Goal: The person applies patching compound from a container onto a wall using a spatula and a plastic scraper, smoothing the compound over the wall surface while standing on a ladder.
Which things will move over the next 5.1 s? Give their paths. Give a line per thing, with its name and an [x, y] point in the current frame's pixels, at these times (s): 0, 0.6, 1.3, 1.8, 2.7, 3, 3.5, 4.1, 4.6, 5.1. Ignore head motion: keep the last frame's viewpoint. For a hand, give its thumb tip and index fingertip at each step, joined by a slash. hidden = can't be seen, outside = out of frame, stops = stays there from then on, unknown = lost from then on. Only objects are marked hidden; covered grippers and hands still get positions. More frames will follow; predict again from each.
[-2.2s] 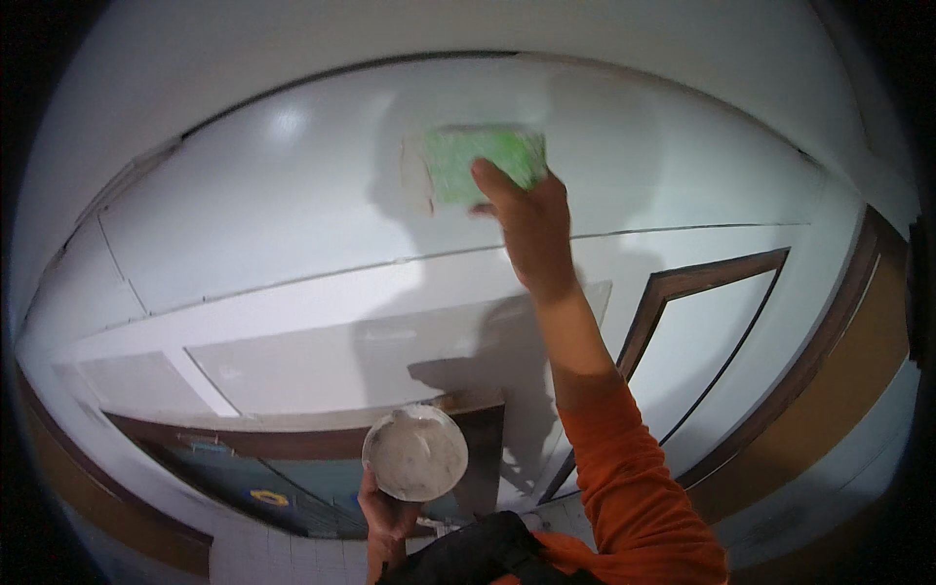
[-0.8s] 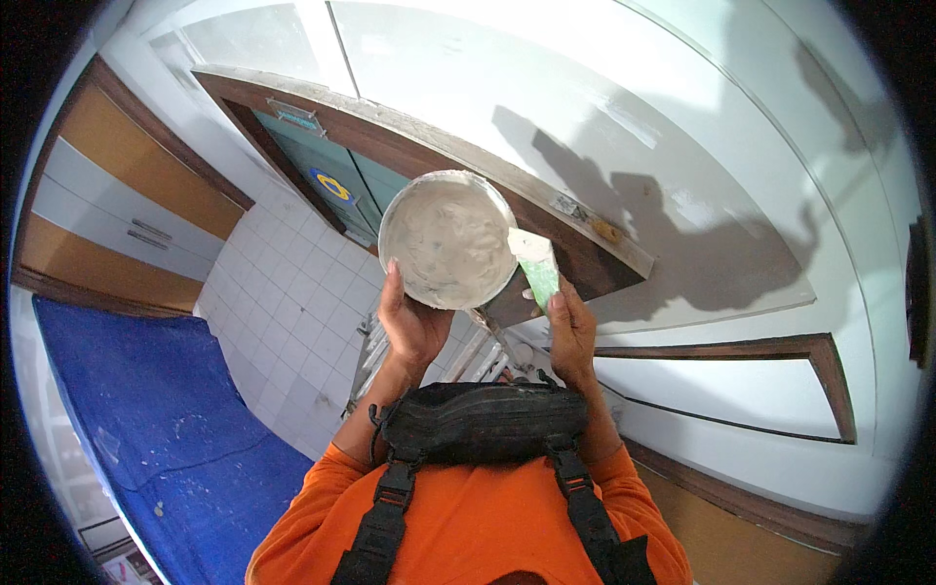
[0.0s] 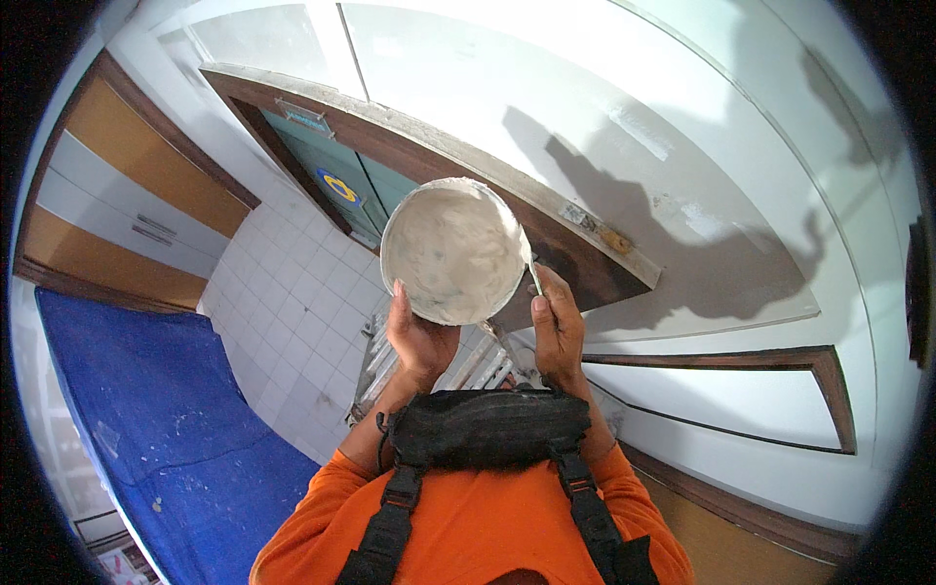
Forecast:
round white container of patching compound: [453, 252] [446, 253] [446, 248] [451, 252] [474, 270] [477, 277] [493, 291] [498, 302] [477, 292] [479, 296]
green plastic scraper: [532, 272] [543, 251] [539, 271] [555, 256] [608, 244] [601, 257] [560, 285] [541, 305] [545, 283] [538, 271]
left hand: [394, 281]/[424, 250] [373, 282]/[409, 244] [381, 272]/[419, 241] [382, 270]/[423, 239] [413, 259]/[455, 250] [418, 255]/[460, 251] [454, 253]/[486, 264] [484, 256]/[510, 273] [437, 254]/[474, 261] [439, 260]/[473, 267]
right hand: [539, 299]/[538, 270] [543, 284]/[550, 253] [541, 301]/[540, 272] [564, 279]/[558, 271] [623, 270]/[627, 257] [623, 261]/[627, 249] [560, 290]/[571, 274] [525, 295]/[532, 288] [557, 250]/[552, 252] [541, 257]/[547, 255]

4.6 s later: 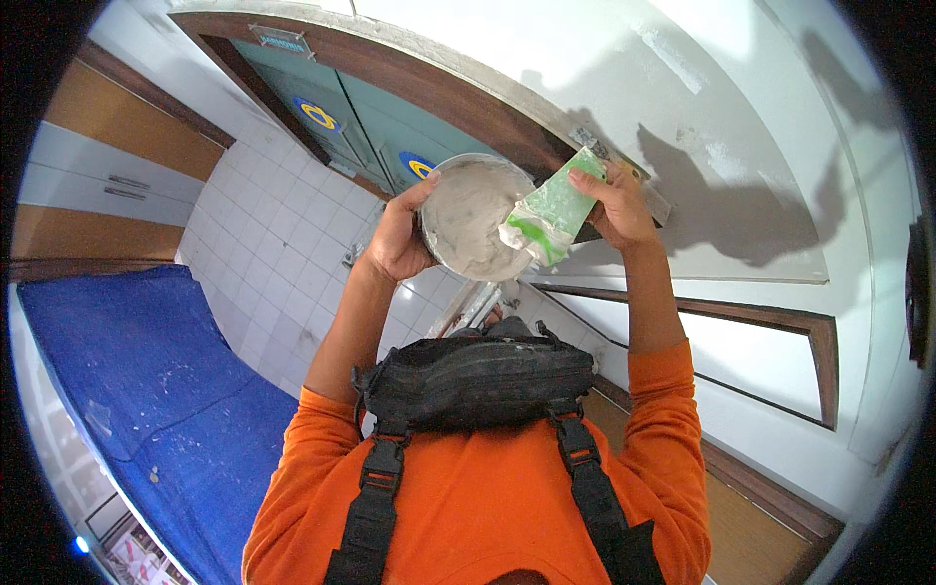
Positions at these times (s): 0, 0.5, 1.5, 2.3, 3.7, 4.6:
round white container of patching compound: [478, 216] [481, 220] [473, 199] [456, 190] [490, 180] [514, 177]
green plastic scraper: [556, 209] [551, 196] [526, 197] [540, 195] hidden hidden
left hand: [434, 173]/[474, 181] [437, 179]/[473, 188] [452, 197]/[457, 179] [405, 189]/[437, 182] [423, 168]/[468, 152] [453, 156]/[493, 145]
right hand: [572, 174]/[564, 176] [556, 180]/[561, 179] [538, 177]/[543, 188] [575, 201]/[561, 195] unknown

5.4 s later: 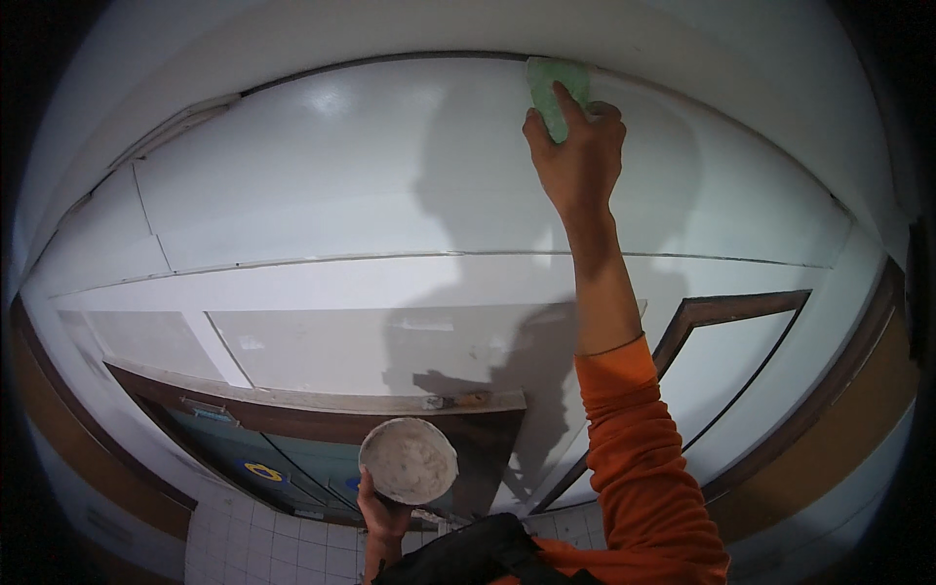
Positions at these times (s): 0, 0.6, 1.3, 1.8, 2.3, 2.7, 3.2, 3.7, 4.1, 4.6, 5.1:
round white container of patching compound: [408, 461] [406, 460] [402, 460] [410, 461] [419, 455] [423, 456] stops
green plastic scraper: [556, 95] [535, 97] [531, 88] [511, 96] [571, 97] [620, 124] [594, 104] [595, 116] [501, 94] [566, 89] [672, 162]
left hand: [362, 468]/[388, 449] [360, 469]/[385, 449] [358, 469]/[382, 448] [363, 467]/[389, 447] [373, 460]/[398, 440] [377, 458]/[403, 439] [374, 463]/[399, 444] [380, 458]/[404, 440] stops
right hand: [534, 118]/[559, 92] [512, 125]/[537, 92] [510, 119]/[537, 91] [510, 135]/[515, 96] [591, 130]/[584, 104] [605, 154]/[626, 119] [574, 122]/[602, 99] [580, 143]/[601, 115] [517, 132]/[514, 103] [584, 120]/[586, 108] [691, 198]/[689, 182]

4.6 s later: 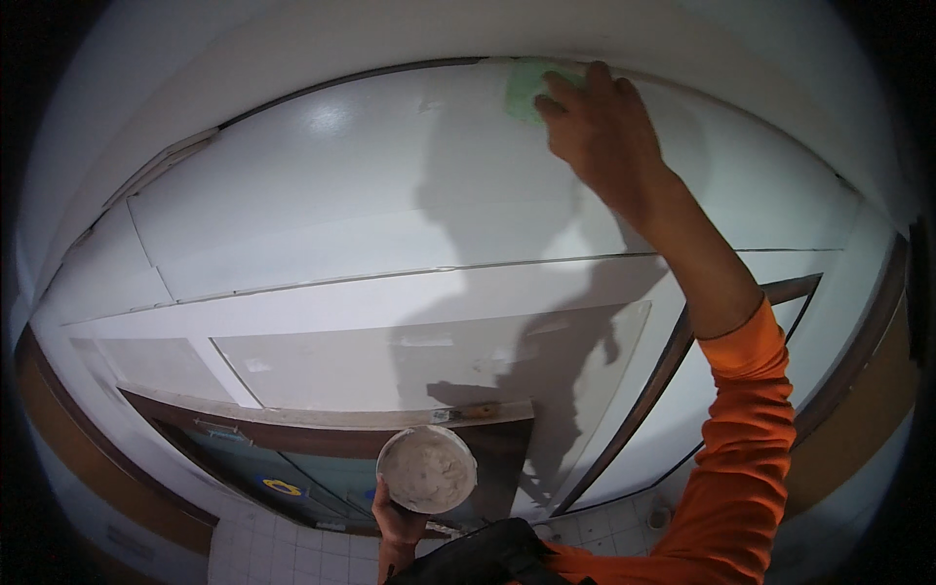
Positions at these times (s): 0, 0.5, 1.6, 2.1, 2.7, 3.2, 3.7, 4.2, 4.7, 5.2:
round white container of patching compound: [426, 469] [433, 471] [381, 481] [391, 488] [401, 488] [408, 492] [415, 497] [403, 496] [418, 499] [400, 497]
green plastic scraper: [541, 91] [663, 156] [475, 466] [472, 460] [454, 469] [453, 469] [446, 481] [440, 482] stops
left hand: [379, 475]/[403, 453] [386, 474]/[410, 454] [342, 515]/[354, 485] [345, 513]/[364, 488] [358, 503]/[380, 486] [388, 505]/[390, 487] [408, 505]/[402, 491] [387, 500]/[390, 487] [413, 502]/[401, 489] [363, 505]/[387, 491]
right hand: [563, 122]/[565, 109] [686, 194]/[683, 176] [497, 462]/[475, 468] [488, 453]/[475, 461] [471, 457]/[469, 465] [454, 453]/[458, 465] [441, 466]/[443, 477] [450, 468]/[449, 477] [447, 461]/[447, 473] [459, 467]/[450, 478]

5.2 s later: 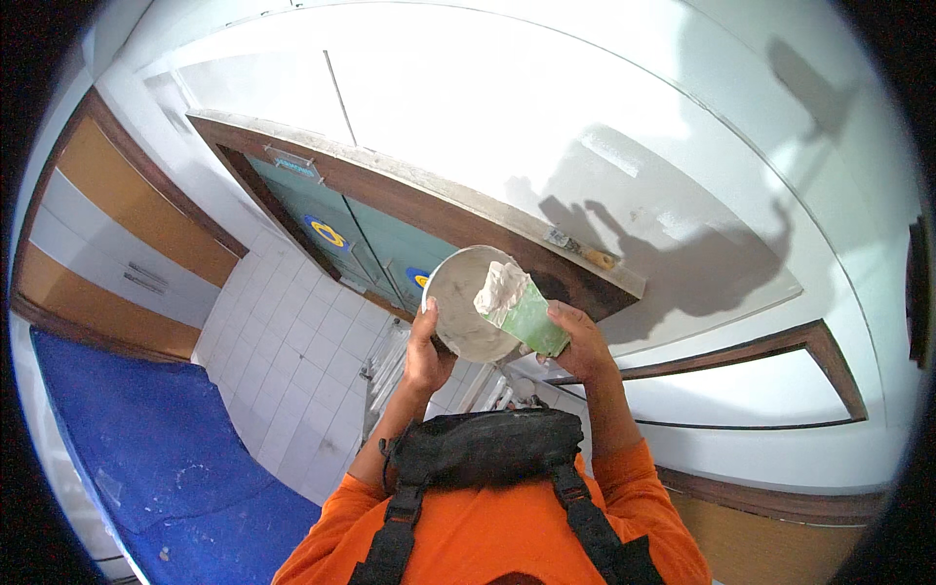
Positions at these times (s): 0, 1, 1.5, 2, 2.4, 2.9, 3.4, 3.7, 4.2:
round white container of patching compound: [469, 304] [478, 306] [475, 296] [479, 310] [482, 319] [466, 289] [468, 277] stops
green plastic scraper: [521, 310] [529, 305] [521, 309] [520, 302] [510, 309] [541, 284] [784, 30] hidden hidden
left hand: [427, 298]/[456, 289] [440, 302]/[456, 287] [442, 298]/[453, 278] [461, 313]/[463, 290] [457, 314]/[469, 301] [408, 288]/[449, 274] [403, 274]/[447, 255] stops
right hand: [554, 307]/[534, 312] [555, 310]/[536, 310] [550, 306]/[532, 308] [529, 300]/[523, 303] [517, 305]/[511, 306] [568, 305]/[544, 281] [757, 67]/[792, 45] unknown

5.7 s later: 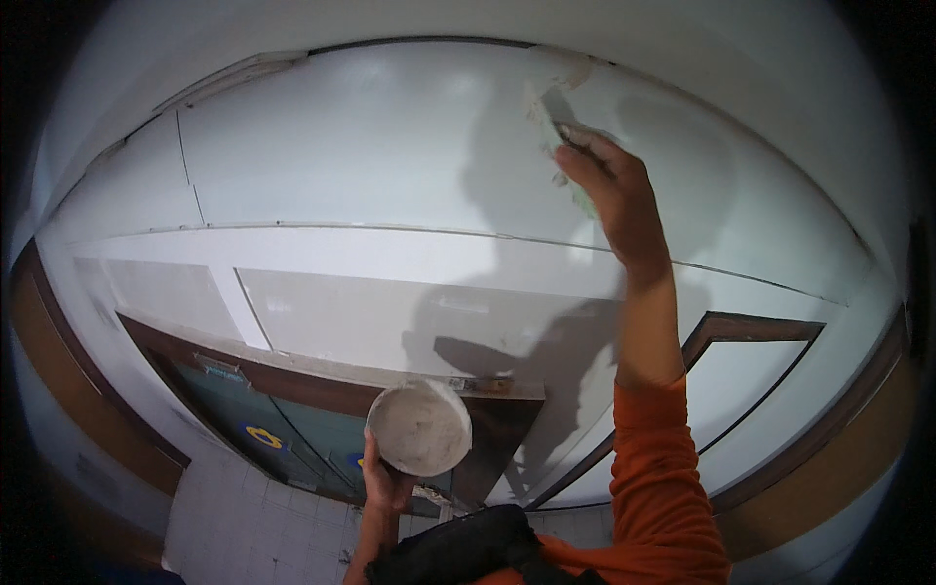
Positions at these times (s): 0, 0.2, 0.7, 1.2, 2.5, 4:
round white container of patching compound: [418, 427] [427, 406] [412, 397] [414, 397] [410, 403] [420, 398]
green plastic scraper: [556, 139] [547, 246] [497, 360] [588, 175] [599, 111] [586, 109]
left hand: [365, 430]/[398, 409] [367, 408]/[402, 387] [350, 410]/[386, 385] [353, 407]/[386, 382] [351, 413]/[383, 387] [357, 401]/[390, 379]
right hand: [564, 158]/[553, 142] [592, 245]/[534, 236] [529, 359]/[502, 358] [603, 191]/[589, 175] [609, 126]/[599, 108] [575, 147]/[588, 111]

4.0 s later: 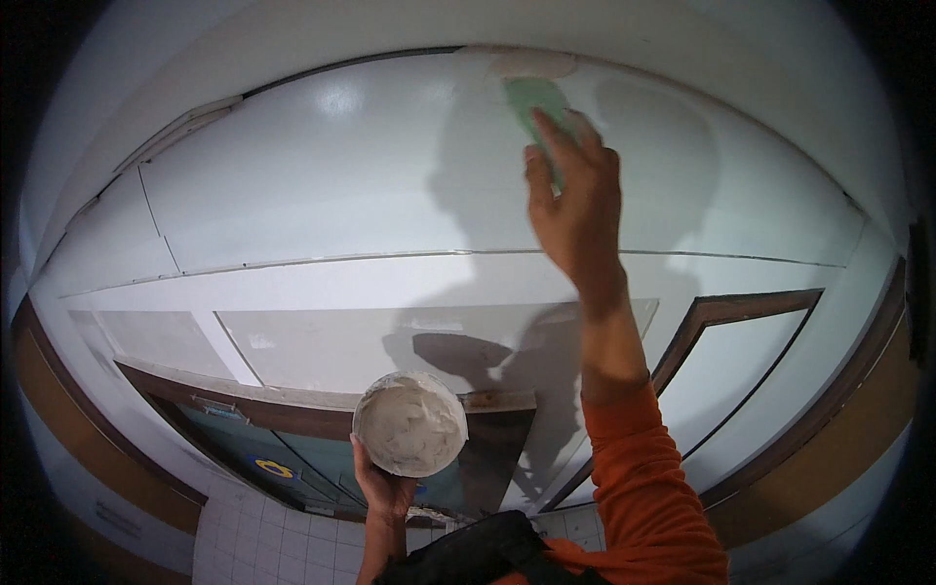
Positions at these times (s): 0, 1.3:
green plastic scraper: [538, 111] [650, 117]
right hand: [531, 154]/[541, 113] [671, 133]/[676, 130]

